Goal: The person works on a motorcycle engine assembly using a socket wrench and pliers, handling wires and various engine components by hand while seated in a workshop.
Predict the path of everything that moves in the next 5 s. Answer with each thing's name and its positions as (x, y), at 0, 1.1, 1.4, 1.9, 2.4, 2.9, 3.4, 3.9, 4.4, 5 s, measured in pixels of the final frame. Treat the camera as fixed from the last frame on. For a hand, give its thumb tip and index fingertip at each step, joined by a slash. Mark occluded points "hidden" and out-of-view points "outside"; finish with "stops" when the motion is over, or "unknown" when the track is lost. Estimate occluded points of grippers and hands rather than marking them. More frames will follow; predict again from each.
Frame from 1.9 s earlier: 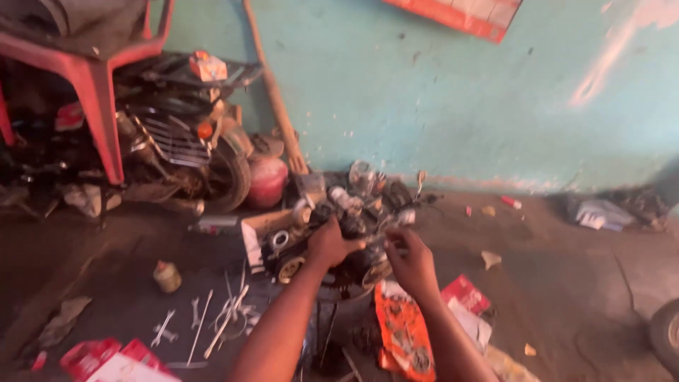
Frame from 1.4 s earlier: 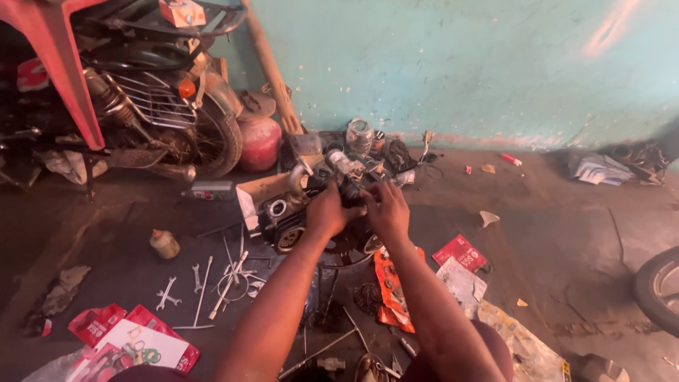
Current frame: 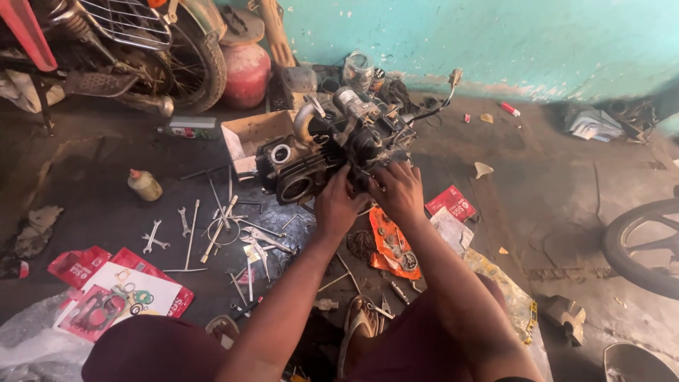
T-handle socket wrench: hidden hidden hidden hidden hidden hidden hidden (274, 277) (260, 295) (266, 281)
motorcycle engine: (339, 149) (333, 158) (342, 171) (322, 162) (319, 178) (323, 210) hidden hidden hidden (331, 176)
black rag: hidden hidden hidden outside outside (311, 367) (344, 308) (318, 248) hidden hidden
left hand: (369, 196)/(347, 163) (346, 121)/(343, 108) (355, 74)/(350, 64) (254, 21)/outside (323, 322)/(336, 310) (301, 352)/(286, 342) (341, 300)/(348, 301) (332, 249)/(328, 262) (260, 311)/(253, 318) (267, 302)/(260, 305)
right hand: (370, 183)/(373, 175) (357, 190)/(362, 183) (363, 202)/(370, 194) (346, 189)/(354, 183) (343, 207)/(353, 207) (368, 205)/(371, 199) (345, 295)/(341, 278) (349, 258)/(329, 249) (376, 289)/(369, 285) (334, 305)/(335, 294)

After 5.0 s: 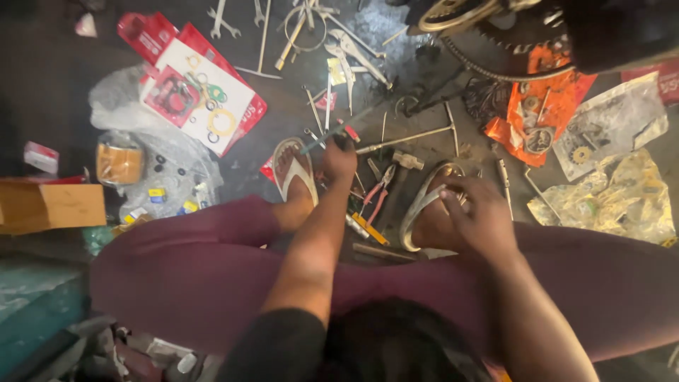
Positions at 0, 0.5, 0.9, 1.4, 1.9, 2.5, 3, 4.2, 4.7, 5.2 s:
T-handle socket wrench: (355, 117) (408, 198) (626, 300) outside outside outside outside (580, 198) (582, 175) (575, 172)
black rag: hidden hidden (341, 197) (327, 194) stops
left hand: (351, 136)/(343, 137) (409, 193)/(412, 183) (403, 200)/(399, 185) outside outside outside outside (576, 124)/(570, 96) (599, 184)/(604, 183) (594, 177)/(591, 172)
right hand: (442, 193)/(449, 179) (406, 197)/(425, 176) (644, 327)/(642, 300) (646, 307)/outside outside outside outside (564, 271)/(594, 249) (598, 251)/(583, 233) (589, 248)/(579, 243)

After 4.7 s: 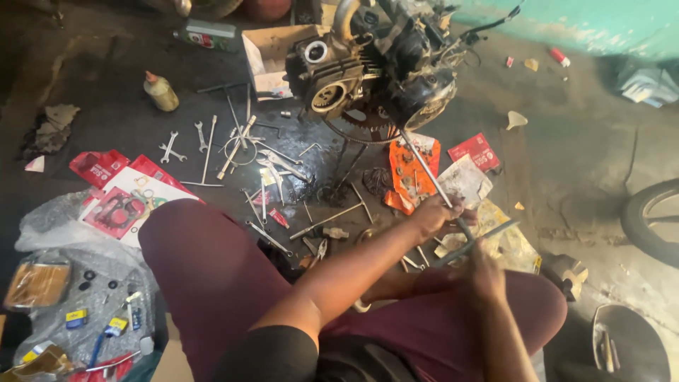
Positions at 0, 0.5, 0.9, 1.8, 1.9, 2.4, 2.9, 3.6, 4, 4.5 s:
T-handle socket wrench: (435, 186) (432, 190) (436, 183) (440, 183) (440, 182) (433, 184) (436, 185) (473, 164) (489, 150) (484, 153)
left hand: (459, 205)/(461, 204) (455, 203)/(452, 201) (453, 194)/(448, 190) (452, 186)/(444, 181) (453, 185)/(444, 180) (447, 185)/(438, 176) (447, 185)/(438, 178) (481, 173)/(479, 169) (497, 160)/(499, 158) (511, 173)/(511, 172)
right hand: (476, 245)/(465, 239) (478, 256)/(471, 254) (476, 252)/(466, 263) (486, 238)/(473, 250) (477, 237)/(468, 241) (466, 237)/(476, 226) (469, 241)/(477, 229) (489, 234)/(500, 219) (526, 218)/(537, 199) (539, 229)/(529, 218)

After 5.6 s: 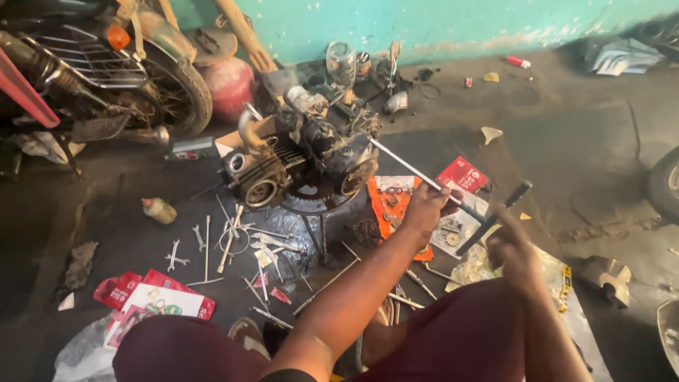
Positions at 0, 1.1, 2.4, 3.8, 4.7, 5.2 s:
T-handle socket wrench: (430, 183) (430, 184) (385, 209) (394, 206) (396, 211) (395, 214)
left hand: (446, 191)/(446, 188) (450, 187)/(446, 185) (409, 223)/(411, 220) (406, 208)/(405, 204) (402, 203)/(401, 199) (399, 203)/(400, 199)
right hand: (495, 246)/(487, 224) (485, 229)/(486, 215) (448, 264)/(438, 258) (472, 288)/(464, 287) (462, 279)/(454, 282) (452, 271)/(458, 268)

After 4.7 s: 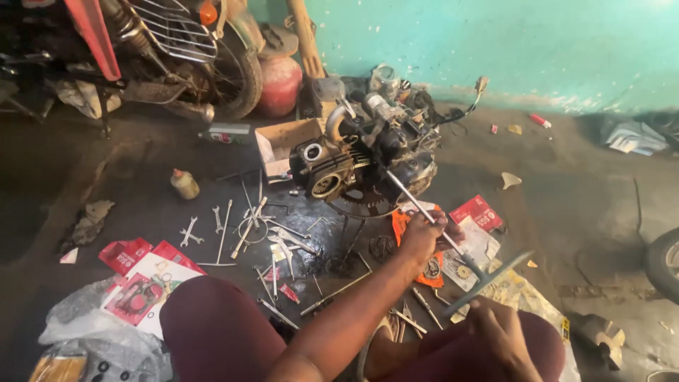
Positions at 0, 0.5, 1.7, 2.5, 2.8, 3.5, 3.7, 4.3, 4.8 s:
T-handle socket wrench: (436, 225) (435, 228) (440, 229) (441, 221) (459, 214) (455, 202) (462, 199) (469, 196) (462, 196)
left hand: (443, 218)/(442, 215) (440, 218)/(442, 214) (409, 174)/(397, 166) (394, 157)/(408, 124) (407, 169)/(405, 123) (425, 163)/(405, 130) (417, 165)/(405, 131) (417, 163)/(413, 132) (393, 157)/(383, 128)
right hand: (496, 301)/(485, 303) (486, 291)/(490, 291) (479, 263)/(462, 244) (472, 264)/(465, 245) (497, 268)/(484, 246) (503, 256)/(481, 230) (507, 250)/(489, 225) (516, 229)/(514, 226) (489, 233)/(495, 219)

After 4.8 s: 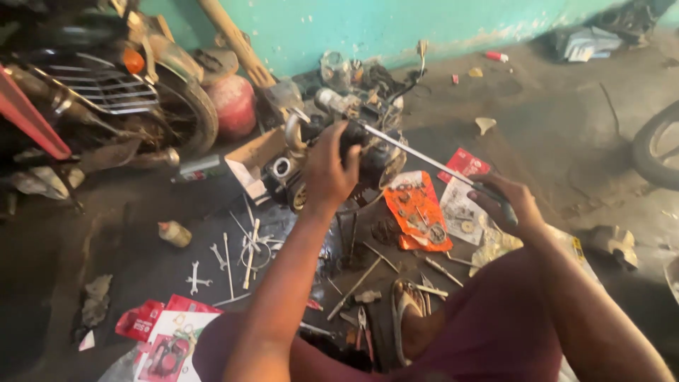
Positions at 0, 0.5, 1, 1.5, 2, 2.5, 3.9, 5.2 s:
T-handle socket wrench: (435, 164) (416, 171) (439, 157) (436, 155) (438, 160) (441, 156) (460, 170) (474, 171)
motorcycle engine: (335, 151) (336, 139) (337, 145) (337, 144) (339, 143) (345, 144) (348, 147) (355, 154)
left hand: (353, 146)/(333, 120) (309, 121)/(302, 115) (312, 124)/(305, 122) (309, 121)/(302, 117) (312, 121)/(302, 120) (316, 122)/(304, 121) (314, 123)/(305, 119) (321, 134)/(304, 131)
right hand: (472, 193)/(474, 178) (449, 210)/(451, 190) (498, 183)/(478, 169) (497, 181)/(475, 160) (487, 187)/(488, 170) (488, 182)/(495, 172) (506, 194)/(504, 182) (522, 184)/(522, 192)

